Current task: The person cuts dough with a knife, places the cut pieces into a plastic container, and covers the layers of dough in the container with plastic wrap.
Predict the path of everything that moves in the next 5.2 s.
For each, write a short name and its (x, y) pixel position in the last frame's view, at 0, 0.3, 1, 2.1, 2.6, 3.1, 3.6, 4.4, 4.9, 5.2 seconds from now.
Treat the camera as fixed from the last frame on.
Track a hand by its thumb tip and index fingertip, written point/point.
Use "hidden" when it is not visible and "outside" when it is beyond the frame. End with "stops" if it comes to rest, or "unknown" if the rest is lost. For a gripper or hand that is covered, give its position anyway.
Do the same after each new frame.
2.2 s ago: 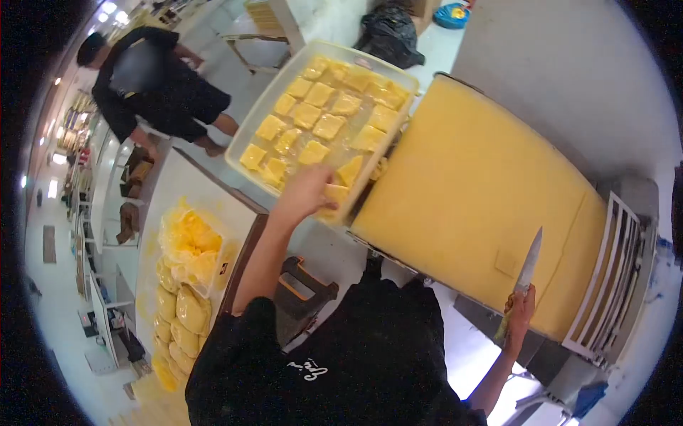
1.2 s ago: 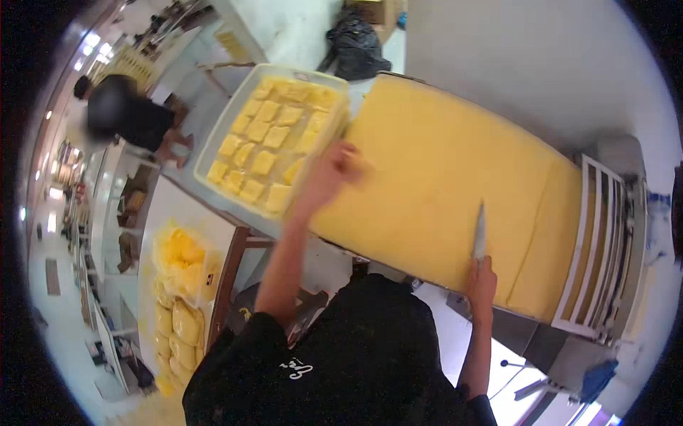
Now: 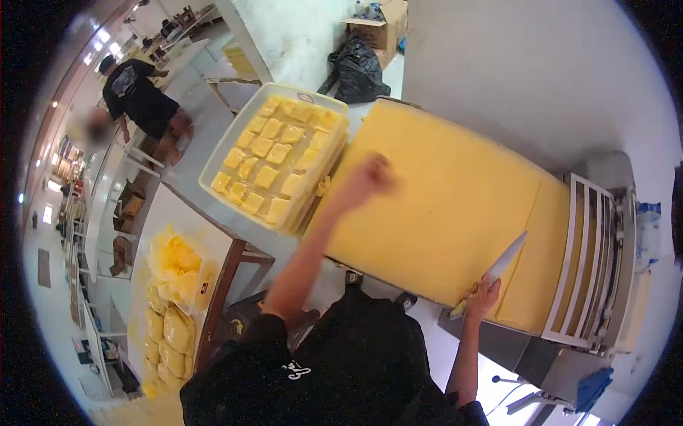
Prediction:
kitchen knife with green handle: (493, 273) (492, 270) (534, 286) (498, 371) (494, 276) (447, 274) (451, 270) (473, 291) (470, 279) (471, 280)
yellow dough square: (386, 183) (304, 151) hidden hidden hidden hidden hidden hidden hidden hidden
yellow dough strip: hidden hidden (519, 285) (514, 282) (467, 277) (469, 277) hidden hidden hidden hidden
yellow dough square: hidden hidden hidden hidden hidden (439, 266) (304, 136) hidden hidden hidden
yellow dough square: hidden hidden hidden hidden hidden (459, 274) (460, 274) (462, 274) (332, 108) (328, 118)
left hand: (391, 185)/(385, 174) (305, 150)/(298, 138) (491, 235)/(494, 229) (506, 254)/(506, 228) (441, 270)/(440, 256) (444, 268)/(437, 255) (310, 131)/(305, 126) (461, 276)/(462, 264) (337, 113)/(337, 106) (331, 117)/(331, 112)
right hand: (488, 274)/(485, 279) (486, 273)/(483, 278) (530, 295)/(536, 294) (489, 381)/(493, 381) (486, 297)/(492, 296) (442, 297)/(448, 296) (447, 282)/(453, 283) (470, 306)/(474, 310) (466, 291)/(470, 295) (467, 291)/(471, 295)

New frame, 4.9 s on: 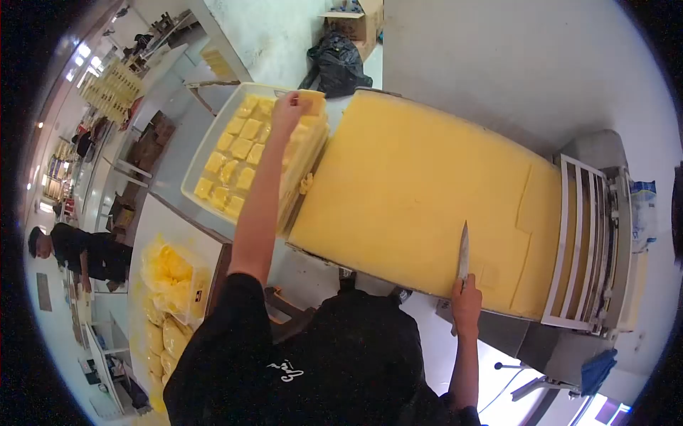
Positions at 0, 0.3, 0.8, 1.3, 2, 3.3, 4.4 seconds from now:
kitchen knife with green handle: (463, 268) (464, 269) (484, 293) (485, 270) (505, 283) (502, 275) (547, 187)
yellow dough square: (473, 270) (473, 270) (473, 269) (315, 181) hidden hidden hidden
yellow dough square: (489, 277) (489, 277) (489, 277) (489, 277) (489, 277) (209, 186) hidden
left hand: (314, 108)/(314, 101) (309, 113)/(308, 107) (474, 272)/(475, 256) (322, 189)/(317, 173) (460, 234)/(462, 226) (212, 188)/(210, 171) (490, 218)/(495, 210)
right hand: (459, 281)/(464, 285) (460, 280)/(465, 284) (480, 309)/(484, 310) (479, 285)/(485, 283) (495, 289)/(497, 285) (482, 290)/(488, 284) (545, 190)/(545, 192)

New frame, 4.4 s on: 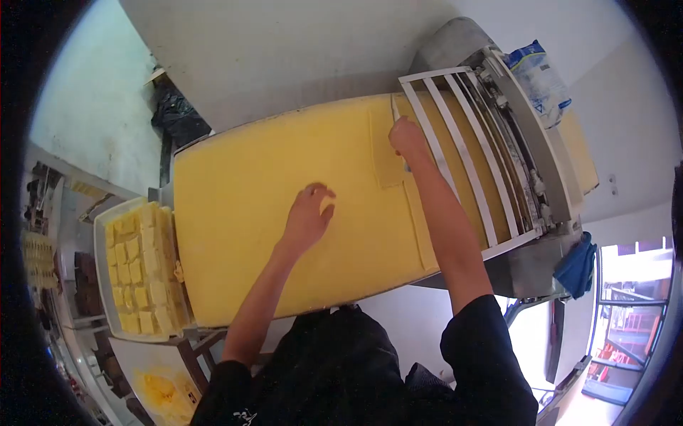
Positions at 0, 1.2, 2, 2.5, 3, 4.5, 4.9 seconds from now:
kitchen knife with green handle: (398, 122) (442, 222) (329, 226) (298, 265) (283, 268) (304, 270) (301, 271)
yellow dough strip: (385, 147) (390, 142) (305, 254) (306, 253) hidden hidden hidden
yellow dough square: hidden hidden hidden hidden hidden (197, 288) (140, 300)
left hand: (331, 208)/(332, 196) (382, 132)/(374, 103) (279, 277)/(262, 263) (273, 276)/(257, 263) (241, 286)/(227, 273) (201, 285)/(191, 279) (137, 297)/(137, 287)
right hand: (396, 127)/(401, 128) (438, 241)/(444, 240) (342, 253)/(345, 237) (312, 278)/(317, 273) (293, 285)/(300, 280) (310, 284)/(320, 281) (310, 284)/(319, 281)

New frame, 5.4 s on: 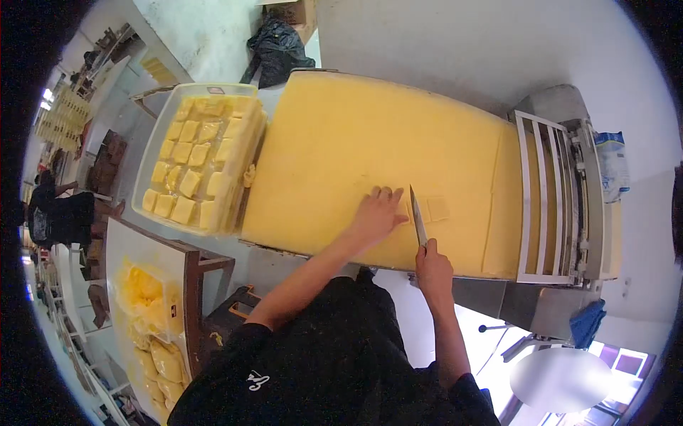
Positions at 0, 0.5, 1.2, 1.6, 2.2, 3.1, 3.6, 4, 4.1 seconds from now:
kitchen knife with green handle: (419, 230) (410, 215) (455, 224) (448, 226) (385, 202) (430, 212) stops
yellow dough square: (400, 211) (267, 150) hidden hidden hidden hidden hidden hidden hidden
yellow dough square: (424, 211) hidden hidden (412, 203) (367, 207) hidden hidden hidden hidden
yellow dough square: (439, 209) (439, 209) hidden hidden hidden (398, 196) (260, 88) hidden hidden
left hand: (397, 212)/(394, 196) (273, 151)/(262, 141) (419, 203)/(410, 181) (413, 211)/(409, 200) (360, 206)/(357, 194) (405, 202)/(404, 183) (262, 92)/(259, 80) (214, 96)/(208, 95) (227, 84)/(221, 83)
right hand: (422, 249)/(428, 252) (411, 229)/(417, 229) (450, 232)/(449, 234) (447, 248)/(448, 245) (391, 225)/(396, 219) (427, 219)/(426, 225) (427, 217)/(426, 224) (420, 226)/(426, 216) (424, 223)/(427, 217)

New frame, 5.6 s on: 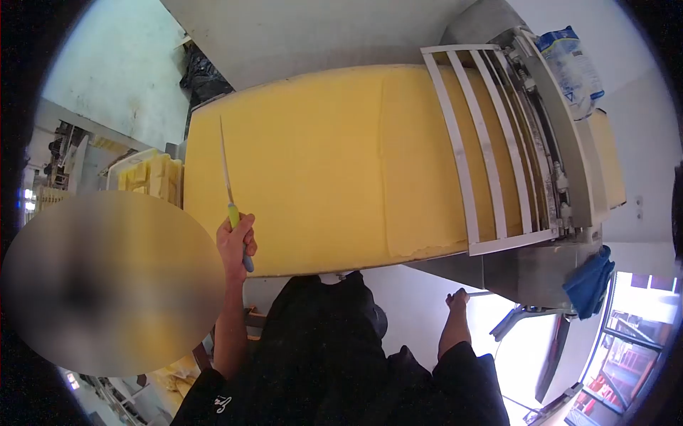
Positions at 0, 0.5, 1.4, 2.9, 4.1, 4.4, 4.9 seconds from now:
kitchen knife with green handle: (231, 198) (272, 195) (313, 201) (314, 225) (255, 233) (259, 230) (265, 227)
yellow dough square: hidden hidden hidden hidden (195, 244) (128, 187) (124, 177)
left hand: (249, 216)/(246, 224) (287, 220)/(282, 229) (295, 184)/(289, 179) (224, 235)/(216, 223) (194, 246)/(190, 231) (128, 189)/(127, 183) (127, 171)/(121, 171)
right hand: (459, 288)/(459, 291) (465, 294)/(464, 295) (316, 214)/(326, 208) (321, 241)/(331, 242) (255, 246)/(263, 243) (258, 243)/(268, 243) (264, 241)/(274, 241)

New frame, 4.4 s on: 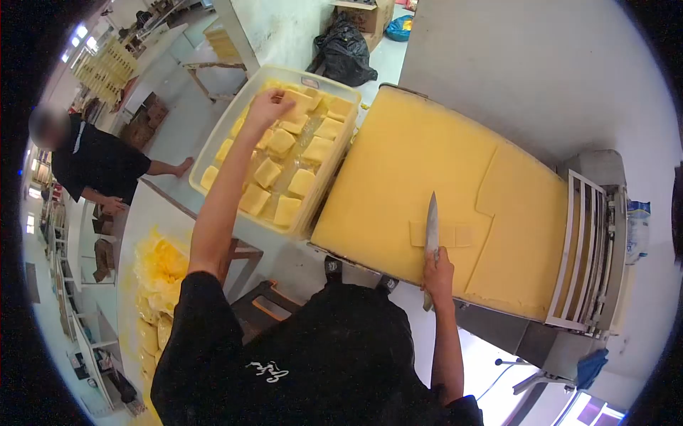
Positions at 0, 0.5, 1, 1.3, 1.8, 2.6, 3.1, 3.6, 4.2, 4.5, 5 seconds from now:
kitchen knife with green handle: (432, 241) (436, 240) (451, 244) (437, 239) (445, 243) (457, 250) (457, 235) (472, 238) (452, 255) (455, 252) (485, 272)
yellow dough square: (292, 102) (281, 87) hidden hidden hidden hidden hidden hidden hidden hidden hidden
yellow dough square: (419, 233) (419, 233) (428, 234) (417, 229) (272, 111) stops
yellow dough square: (446, 235) (446, 235) (446, 235) (446, 235) (446, 235) (448, 232) (260, 138) stops
yellow dough square: (464, 236) (464, 236) (464, 236) (464, 236) (464, 236) (464, 236) (464, 236) (464, 236) (364, 158) (243, 159) (259, 159)
left hand: (294, 104)/(291, 97) (291, 84)/(282, 78) (431, 235)/(428, 221) (420, 235)/(412, 225) (275, 106)/(266, 100) (447, 237)/(442, 227) (275, 128)/(264, 118) (436, 191)/(436, 181) (366, 167)/(359, 153) (242, 151)/(236, 146) (281, 172)/(263, 160)
right hand: (429, 251)/(431, 255) (432, 252)/(434, 255) (449, 262)/(454, 265) (437, 258)/(442, 258) unknown

